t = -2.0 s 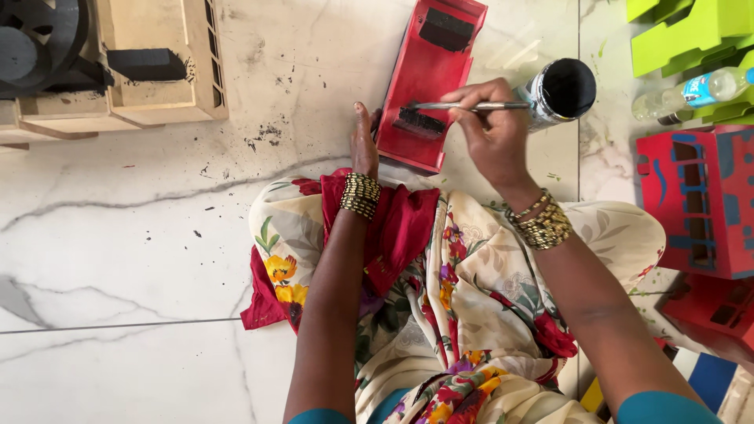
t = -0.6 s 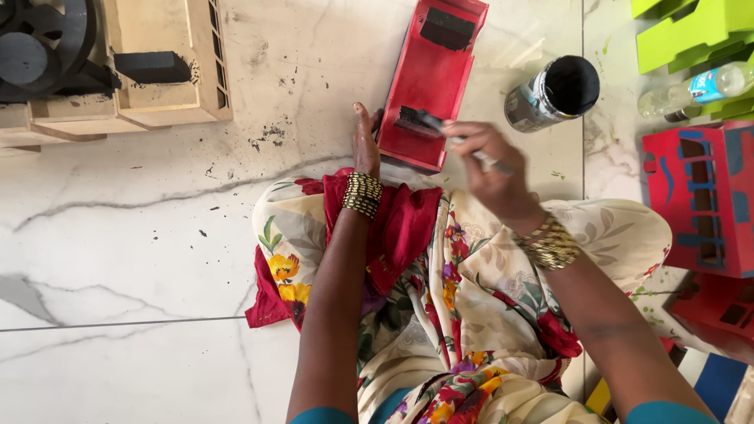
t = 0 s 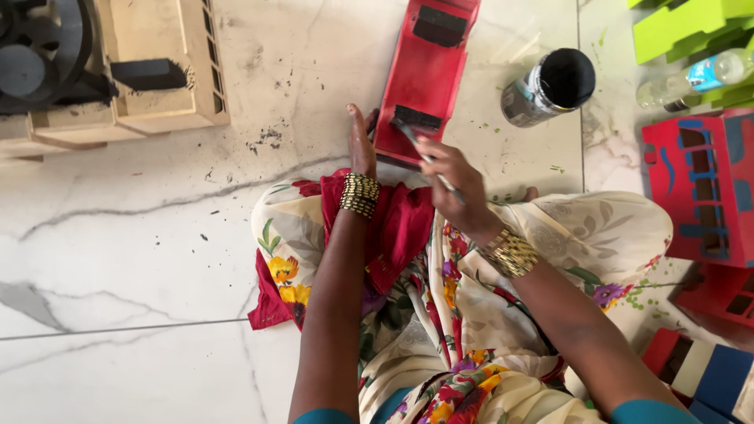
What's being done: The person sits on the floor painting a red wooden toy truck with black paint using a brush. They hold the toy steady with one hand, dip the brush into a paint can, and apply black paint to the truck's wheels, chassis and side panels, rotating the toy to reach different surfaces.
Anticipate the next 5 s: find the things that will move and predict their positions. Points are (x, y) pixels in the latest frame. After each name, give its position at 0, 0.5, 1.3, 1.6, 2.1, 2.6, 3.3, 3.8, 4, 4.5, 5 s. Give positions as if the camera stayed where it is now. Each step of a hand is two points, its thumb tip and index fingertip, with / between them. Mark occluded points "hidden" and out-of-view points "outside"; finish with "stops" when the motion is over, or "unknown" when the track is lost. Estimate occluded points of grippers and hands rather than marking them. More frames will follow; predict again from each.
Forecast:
red wooden toy truck: (425, 77) (426, 77) (434, 78) (436, 76) (406, 83) (422, 89) (423, 90) (430, 84) (438, 90) (441, 103) (442, 102)
paintbrush with silver handle: (429, 161) (483, 139) (648, 92) (655, 81) (593, 74) (611, 69) (635, 82) (589, 77) (524, 88) (489, 100) (497, 103)
left hand: (348, 105)/(372, 108) (350, 105)/(373, 106) (443, 169)/(361, 139) (433, 164)/(366, 121) (344, 116)/(335, 111) (363, 115)/(346, 93) (340, 108)/(334, 96) (345, 87)/(341, 83) (354, 78)/(352, 76) (361, 79)/(356, 76) (362, 76)/(359, 76)
right hand: (425, 166)/(428, 166) (470, 139)/(479, 140) (642, 84)/(661, 88) (652, 76)/(670, 81) (580, 70)/(588, 73) (599, 73)/(611, 70) (643, 81)/(651, 79) (600, 79)/(603, 75) (520, 83)/(528, 79) (481, 99)/(489, 95) (489, 103)/(496, 100)

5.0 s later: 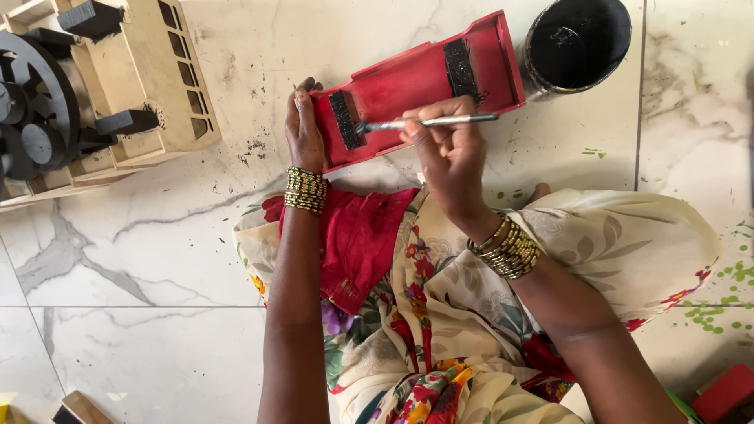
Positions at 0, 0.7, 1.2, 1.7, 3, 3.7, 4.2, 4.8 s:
paintbrush with silver handle: (426, 122) (428, 123) (421, 98) (410, 106) (409, 100) (398, 88) (417, 128) (417, 123)
right hand: (415, 126)/(426, 119) (409, 123)/(422, 116) (403, 96)/(414, 92) (395, 102)/(406, 97) (394, 98)/(409, 96) (384, 84)/(398, 83) (400, 127)/(412, 123) (399, 118)/(412, 116)

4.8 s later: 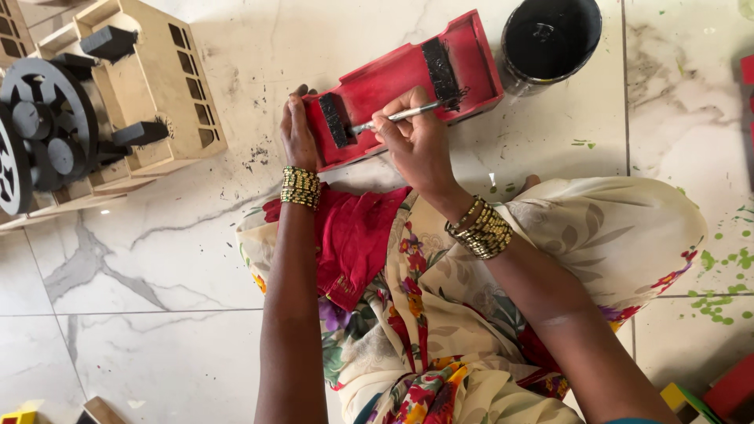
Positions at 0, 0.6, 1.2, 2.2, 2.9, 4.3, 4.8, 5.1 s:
paintbrush with silver handle: (397, 117) (379, 122) (377, 111) (340, 155) (346, 156) (309, 125) (367, 104) (397, 100)
left hand: (291, 97)/(305, 87) (292, 97)/(307, 87) (294, 95)/(308, 85) (287, 141)/(336, 127) (284, 118)/(336, 111) (285, 119)/(318, 109) (293, 120)/(330, 113) (289, 125)/(319, 112)
right hand: (380, 113)/(392, 111) (370, 118)/(372, 119) (365, 110)/(372, 108) (334, 153)/(336, 155) (335, 151)/(339, 151) (300, 126)/(300, 125) (354, 106)/(367, 100) (384, 98)/(398, 90)

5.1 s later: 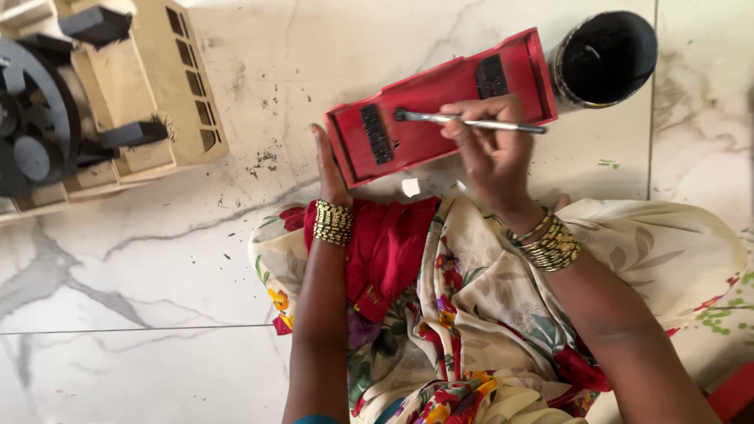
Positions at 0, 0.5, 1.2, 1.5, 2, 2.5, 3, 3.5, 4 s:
paintbrush with silver handle: (469, 122) (455, 142) (449, 121) (453, 120) (446, 93) (450, 117) (462, 139) (477, 119) (699, 82)
left hand: (311, 132)/(337, 117) (306, 134)/(334, 117) (306, 132)/(338, 116) (308, 134)/(338, 118) (309, 131)/(343, 114) (309, 132)/(337, 116) (308, 132)/(337, 116) (307, 132)/(337, 116) (334, 126)/(350, 115)
right hand: (454, 120)/(472, 111) (437, 141)/(447, 139) (428, 115)/(443, 111) (435, 120)/(447, 120) (424, 92)/(438, 92) (430, 114)/(444, 114) (441, 137)/(457, 137) (459, 115)/(472, 111) (704, 72)/(717, 73)

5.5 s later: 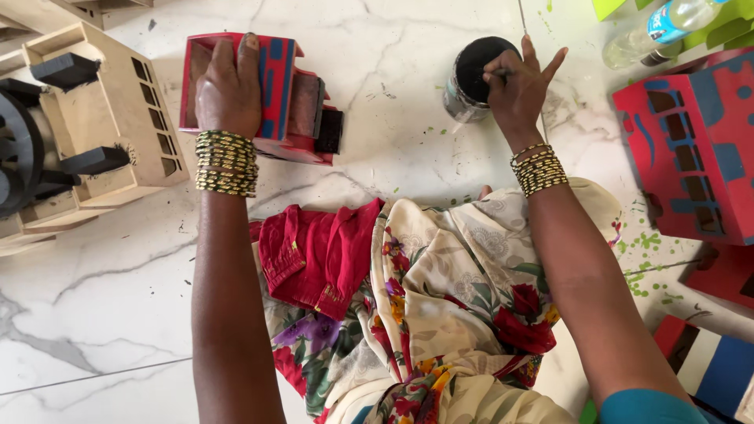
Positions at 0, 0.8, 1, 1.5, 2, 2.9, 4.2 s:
red wooden toy truck: (262, 99) (276, 144) stops
paintbrush with silver handle: (498, 73) (563, 91) (572, 93) (539, 101) (433, 173) (376, 164) (363, 190)
left hand: (249, 39)/(241, 61) (259, 78)/(258, 95) (263, 85)/(261, 96) stops
right hand: (491, 73)/(489, 74) (563, 87)/(577, 77) (572, 86)/(590, 82) (541, 94)/(557, 89) (429, 174)/(437, 175) (368, 161)/(370, 169) (357, 192)/(362, 199)

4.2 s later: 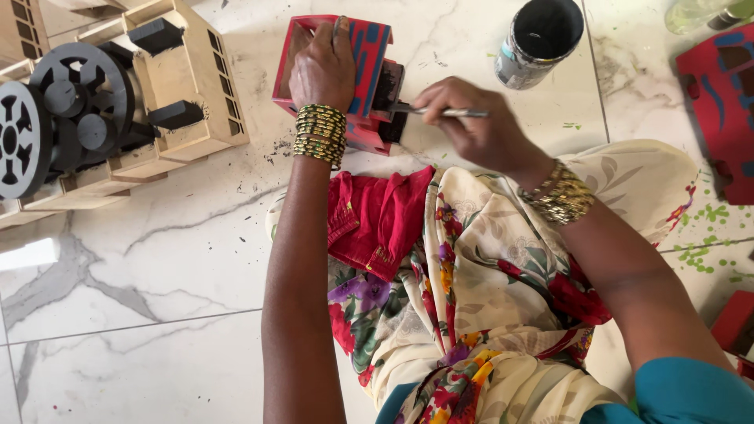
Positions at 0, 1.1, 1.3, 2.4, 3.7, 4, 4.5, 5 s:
paintbrush with silver handle: (434, 111) (433, 107) (441, 96) (426, 72) (449, 65) (435, 99) (414, 76) (433, 91)
right hand: (426, 114)/(433, 117) (429, 113)/(435, 113) (438, 99)/(442, 103) (417, 74)/(423, 75) (442, 66)/(448, 68) (425, 106)/(436, 107) (401, 80)/(407, 82) (424, 99)/(434, 99)

